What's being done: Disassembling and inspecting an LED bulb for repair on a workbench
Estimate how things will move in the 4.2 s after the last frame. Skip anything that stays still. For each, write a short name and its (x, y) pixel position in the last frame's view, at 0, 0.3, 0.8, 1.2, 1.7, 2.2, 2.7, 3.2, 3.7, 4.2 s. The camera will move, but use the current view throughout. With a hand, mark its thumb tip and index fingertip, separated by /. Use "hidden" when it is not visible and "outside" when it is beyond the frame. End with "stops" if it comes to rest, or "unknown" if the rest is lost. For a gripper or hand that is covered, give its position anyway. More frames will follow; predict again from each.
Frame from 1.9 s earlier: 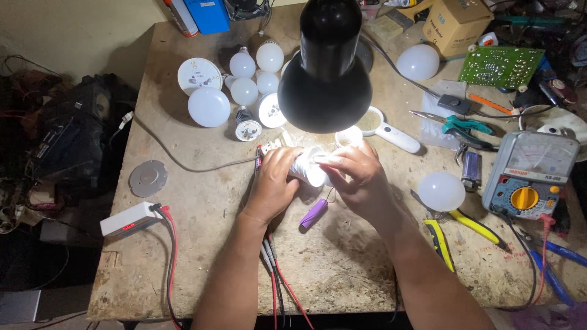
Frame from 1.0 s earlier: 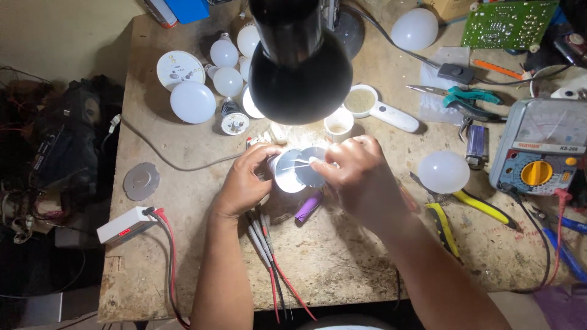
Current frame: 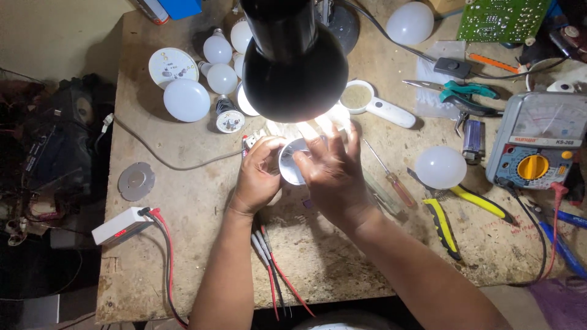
left hand: (297, 162)/(288, 146) (301, 167)/(292, 147) (301, 167)/(292, 147) (300, 166)/(293, 148) (301, 168)/(296, 150) (304, 170)/(298, 150) (307, 173)/(301, 152) stops
right hand: (305, 156)/(300, 156) (309, 160)/(312, 168) (305, 158)/(309, 165) (306, 160)/(307, 165) (304, 158)/(303, 161) (308, 164)/(310, 169) (312, 161)/(317, 173) (309, 157)/(313, 165) stops

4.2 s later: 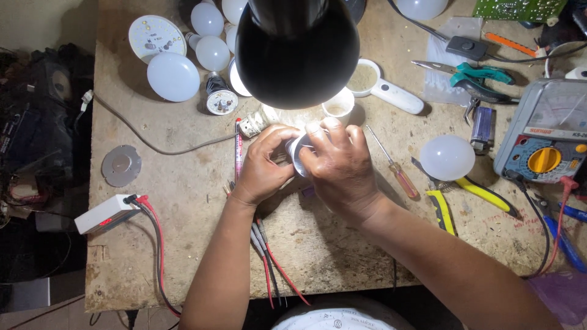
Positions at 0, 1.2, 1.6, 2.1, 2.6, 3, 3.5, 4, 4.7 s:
white LED bulb housing: (300, 154) (317, 152) (321, 149) (313, 152) (316, 154) (317, 153) (304, 154) (308, 150) (296, 138)
round metal LED board with wires: hidden hidden hidden hidden hidden hidden (307, 164) (310, 156) (300, 140)
left hand: (309, 159)/(301, 137) (307, 154)/(287, 132) (300, 151)/(284, 128) (300, 158)/(272, 129) (290, 161)/(268, 134) (293, 158)/(270, 139) (277, 130)/(279, 128) (279, 129)/(283, 130) (270, 125)/(275, 122)
right hand: (312, 151)/(312, 156) (302, 166)/(306, 139) (310, 157)/(316, 137) (303, 160)/(312, 135) (320, 150)/(316, 134) (312, 156)/(312, 134) (299, 166)/(311, 162) (302, 169)/(311, 155) (297, 141)/(302, 143)

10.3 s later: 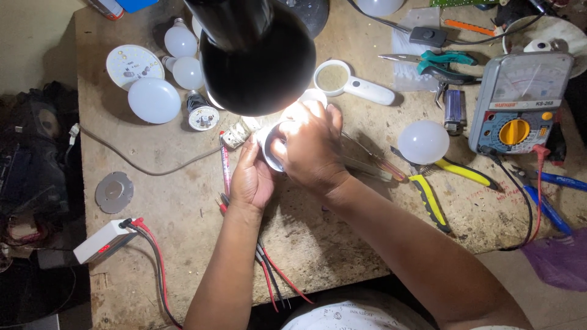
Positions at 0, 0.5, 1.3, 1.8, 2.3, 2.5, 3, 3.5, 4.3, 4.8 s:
white LED bulb housing: (271, 144) (274, 138) (296, 157) (295, 161) (294, 162) (291, 164) (286, 162) (277, 154) (215, 154) (267, 167)
round metal LED board with wires: hidden hidden hidden hidden hidden hidden hidden hidden (244, 171) (276, 201)
purple battery cell: hidden hidden (302, 206) (302, 206) (302, 206) (302, 206) hidden hidden (275, 189) (275, 217)
left hand: (255, 137)/(258, 129) (247, 140)/(246, 132) (267, 156)/(247, 144) (266, 160)/(251, 152) (263, 163)/(245, 157) (260, 164)/(244, 160) (272, 161)/(234, 149) (269, 150)/(229, 138) (183, 136)/(189, 137) (272, 156)/(247, 138)
right hand: (277, 140)/(284, 141) (291, 146)/(292, 143) (286, 159)/(290, 141) (291, 156)/(291, 144) (289, 159)/(288, 149) (282, 163)/(280, 156) (281, 160)/(284, 153) (261, 158)/(274, 142) (324, 159)/(321, 146) (305, 156)/(305, 154)

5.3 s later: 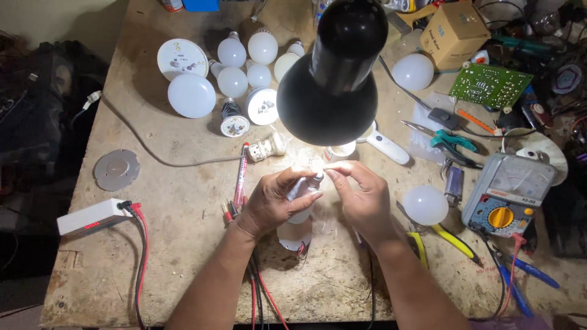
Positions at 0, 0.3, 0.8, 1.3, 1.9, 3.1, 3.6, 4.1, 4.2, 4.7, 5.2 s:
left hand: (317, 196)/(315, 174) (320, 200)/(319, 178) (321, 197)/(320, 176) (320, 197)/(318, 175) (321, 198)/(319, 175) (318, 194)/(309, 172) (319, 198)/(312, 172) (311, 190)/(301, 159) (312, 190)/(304, 158) (317, 194)/(314, 169) (317, 197)/(314, 173)
right hand: (329, 170)/(326, 169) (329, 172)/(328, 175) (332, 177)/(326, 175) (331, 181)/(326, 176) (330, 174)/(328, 171) (326, 188)/(322, 178) (329, 176)/(320, 168) (345, 194)/(339, 188) (346, 221)/(341, 217) (347, 246)/(355, 246) (344, 239)/(357, 241)

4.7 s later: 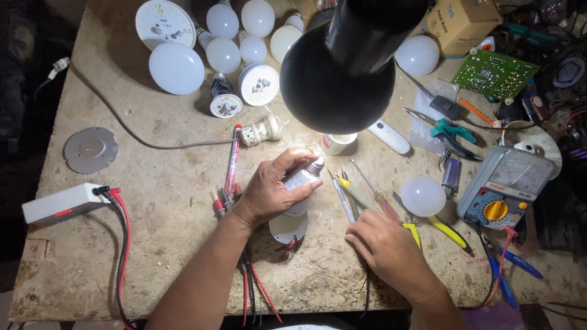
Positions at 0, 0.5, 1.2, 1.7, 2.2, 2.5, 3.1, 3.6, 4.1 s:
white LED bulb housing: (301, 182) (304, 183) (307, 190) (305, 191) (303, 190) (302, 190) (306, 193) stops
round metal LED board with wires: (289, 225) (290, 228) (287, 233) (286, 233) (284, 232) (283, 233) (283, 233) (277, 231) (277, 229)
left hand: (318, 185)/(316, 159) (319, 188)/(317, 163) (328, 191)/(326, 174) (328, 193)/(326, 176) (326, 191)/(324, 174) (327, 191)/(325, 175) (329, 195)/(325, 181) (328, 194)/(323, 180) (333, 197)/(325, 182)
right hand: (345, 238)/(353, 238) (343, 231)/(356, 233) (340, 173)/(334, 173) (342, 171)/(337, 171) (337, 173)/(335, 176) (337, 175)/(339, 177) (341, 185)/(340, 178) (342, 182)/(340, 174) (346, 189)/(344, 181)

